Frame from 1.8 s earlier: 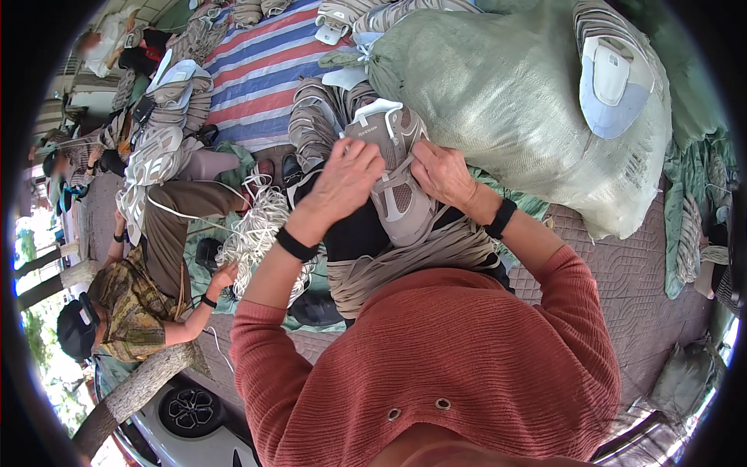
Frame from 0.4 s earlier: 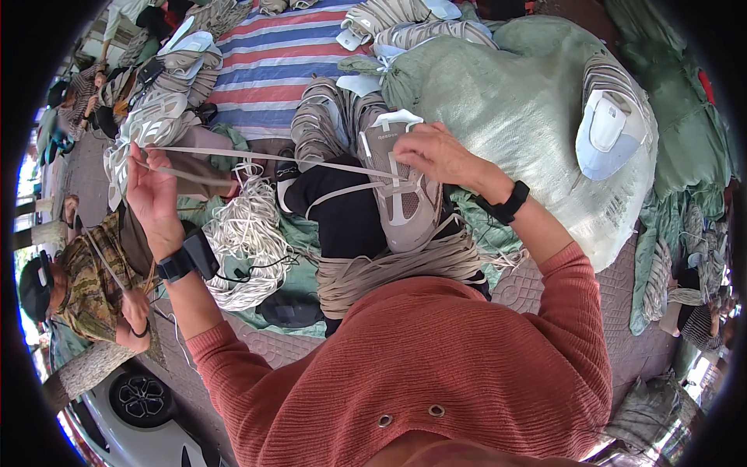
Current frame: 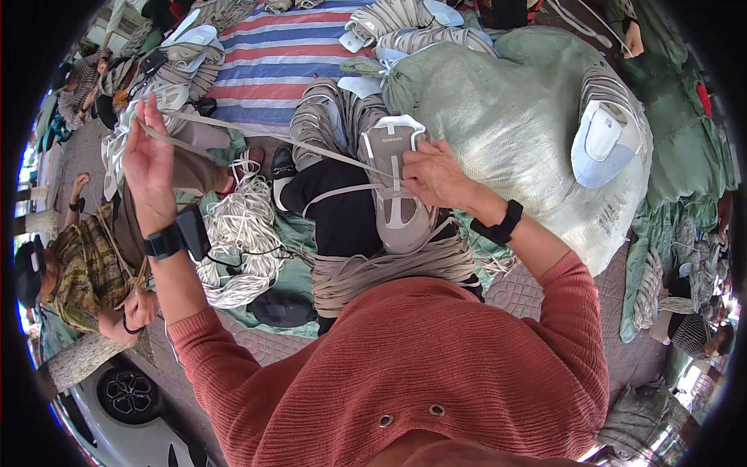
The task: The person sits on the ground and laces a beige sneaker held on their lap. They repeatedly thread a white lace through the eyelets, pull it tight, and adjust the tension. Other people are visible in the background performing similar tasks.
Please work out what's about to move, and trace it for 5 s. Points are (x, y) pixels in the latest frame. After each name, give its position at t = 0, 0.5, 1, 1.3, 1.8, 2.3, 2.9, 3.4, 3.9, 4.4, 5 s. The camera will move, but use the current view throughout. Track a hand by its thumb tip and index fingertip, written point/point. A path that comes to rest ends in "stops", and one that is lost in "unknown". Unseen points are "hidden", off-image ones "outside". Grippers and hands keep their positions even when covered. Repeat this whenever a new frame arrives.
flat beige shoelace: (278, 138) (255, 156) (240, 162) (238, 153) outside outside outside outside outside outside outside
left hand: (132, 124)/(141, 100) (89, 165)/(93, 145) (83, 178)/(85, 158) (82, 178)/(85, 160) (166, 21)/(182, 19) unknown
right hand: (410, 187)/(416, 183) (402, 183)/(405, 179) (375, 195)/(375, 183) (355, 192)/(358, 184) unknown

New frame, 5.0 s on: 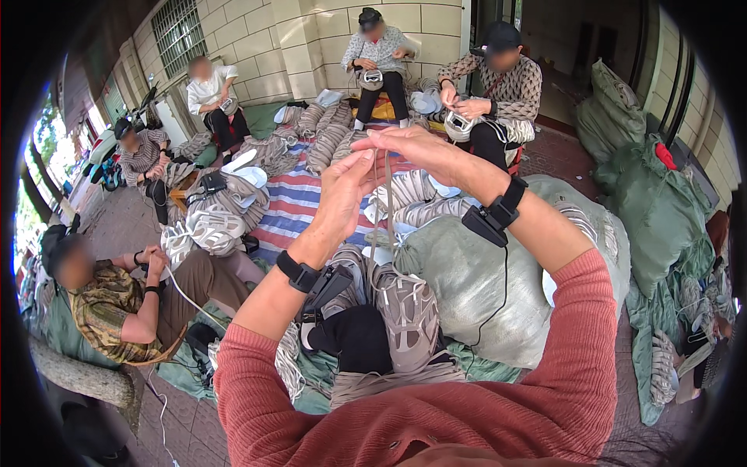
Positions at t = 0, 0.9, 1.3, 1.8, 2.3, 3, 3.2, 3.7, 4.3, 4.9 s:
flat beige shoelace: (388, 193) (369, 203) (361, 195) (367, 201) (398, 209) (373, 232) stops
left hand: (368, 152)/(383, 150) (361, 156)/(371, 159) (360, 174)/(369, 188) (363, 199)/(368, 211) (394, 120)/(402, 132) (342, 121)/(346, 126) (346, 122)/(351, 127) (348, 143)/(353, 148) (334, 140)/(337, 146) (341, 140)/(344, 144)
right hand: (372, 135)/(356, 149) (371, 149)/(360, 153) (386, 110)/(381, 113) (488, 58)/(484, 60) (499, 108)/(503, 111) (416, 322)/(415, 321) (417, 324)/(416, 322) (411, 326)/(410, 327) (417, 330)/(417, 327) (404, 316)/(403, 314)

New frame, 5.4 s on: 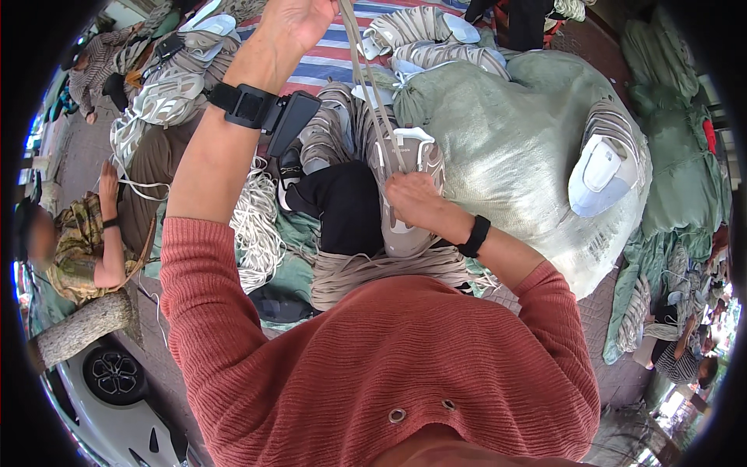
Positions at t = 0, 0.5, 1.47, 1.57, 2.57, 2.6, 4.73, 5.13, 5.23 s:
flat beige shoelace: (364, 76) (380, 50) (413, 87) (405, 83) (366, 84) (366, 84) (416, 125) (444, 171) (445, 176)
left hand: outside outside (385, 192)/(386, 182) (387, 190)/(387, 181) (392, 197)/(388, 194) (393, 197)/(389, 194) (413, 137)/(421, 142) (273, 154)/(280, 156) (243, 159)/(245, 166)
right hand: (398, 200)/(397, 195) (419, 81)/(410, 86) outside outside outside outside unknown

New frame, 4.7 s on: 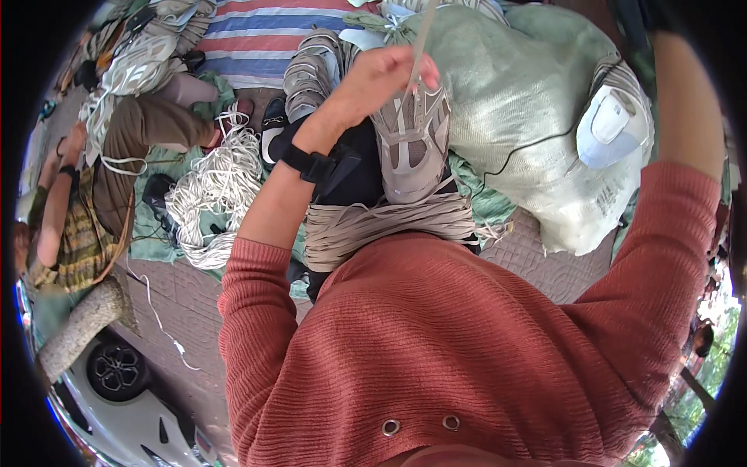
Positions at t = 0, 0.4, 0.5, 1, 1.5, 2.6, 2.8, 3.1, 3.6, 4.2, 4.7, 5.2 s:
beige sneaker upper: (412, 140) (412, 140) (412, 140) (412, 140) (412, 140) (387, 147) (378, 142) stops
flat beige shoelace: (420, 53) (450, 107) (451, 112) (317, 168) (322, 187) (370, 143) (355, 147) (352, 145) (373, 147) (363, 146) (361, 141) (359, 136)
left hand: (417, 64)/(425, 71) (253, 92)/(261, 92) (219, 104)/(221, 111) (137, 262)/(136, 265) (150, 235)/(151, 225) (364, 144)/(367, 150) (327, 133)/(329, 135) (329, 124)/(327, 125) (345, 150)/(345, 145) (340, 142)/(334, 145) (347, 151)/(340, 147) (350, 145)/(343, 109)

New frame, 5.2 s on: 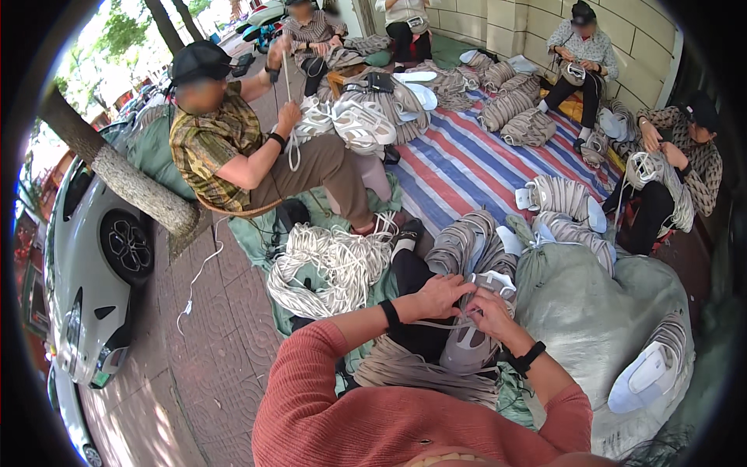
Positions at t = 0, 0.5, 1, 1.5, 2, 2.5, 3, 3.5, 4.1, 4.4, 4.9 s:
flat beige shoelace: (469, 313) (515, 295) (515, 327) (484, 322) (482, 316) (490, 315) (479, 315) (491, 311) (523, 324) (505, 321) (479, 317)
left hand: (459, 315)/(473, 288) (455, 325)/(459, 307) (458, 324)/(459, 319) (472, 325)/(470, 317) (461, 309)/(459, 306) (464, 321)/(475, 311) (451, 362)/(476, 345) (448, 360)/(473, 346) (482, 315)/(485, 306) (469, 274)/(472, 287) (338, 299)/(321, 300)
right hand: (472, 315)/(471, 311) (579, 277)/(565, 277) (648, 245)/(644, 237) (488, 312)/(493, 306) (503, 296)/(507, 307) (536, 295)/(539, 296) (487, 324)/(492, 319) (507, 300)/(508, 307) (569, 325)/(569, 336) (550, 352)/(551, 356) (524, 328)/(524, 318)

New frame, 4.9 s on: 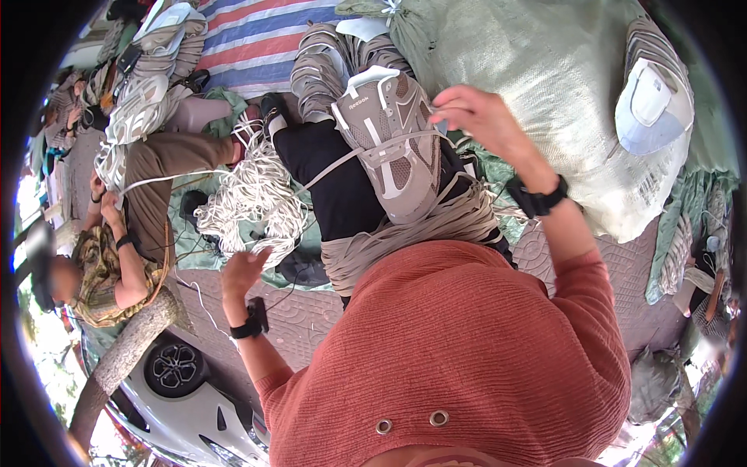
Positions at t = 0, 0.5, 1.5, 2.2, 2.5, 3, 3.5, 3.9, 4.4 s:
flat beige shoelace: (383, 145) (396, 151) (400, 139) (339, 111) (242, 165) (274, 140) (346, 154) (360, 153) (371, 146)
left hand: (264, 249)/(259, 262) (385, 139)/(381, 130) (388, 143)/(400, 133) (258, 95)/(258, 92) (51, 253)/(50, 252) (170, 158)/(169, 154) (335, 165)/(310, 138) (388, 207)/(401, 194) (390, 204)/(407, 191)
right hand: (447, 114)/(439, 103) (411, 141)/(420, 138) (417, 139)/(425, 115) (407, 130)/(412, 119) (407, 125)/(412, 119) (401, 140)/(397, 134) (401, 143)/(399, 139) (414, 161)/(412, 155) (392, 122)/(394, 116)

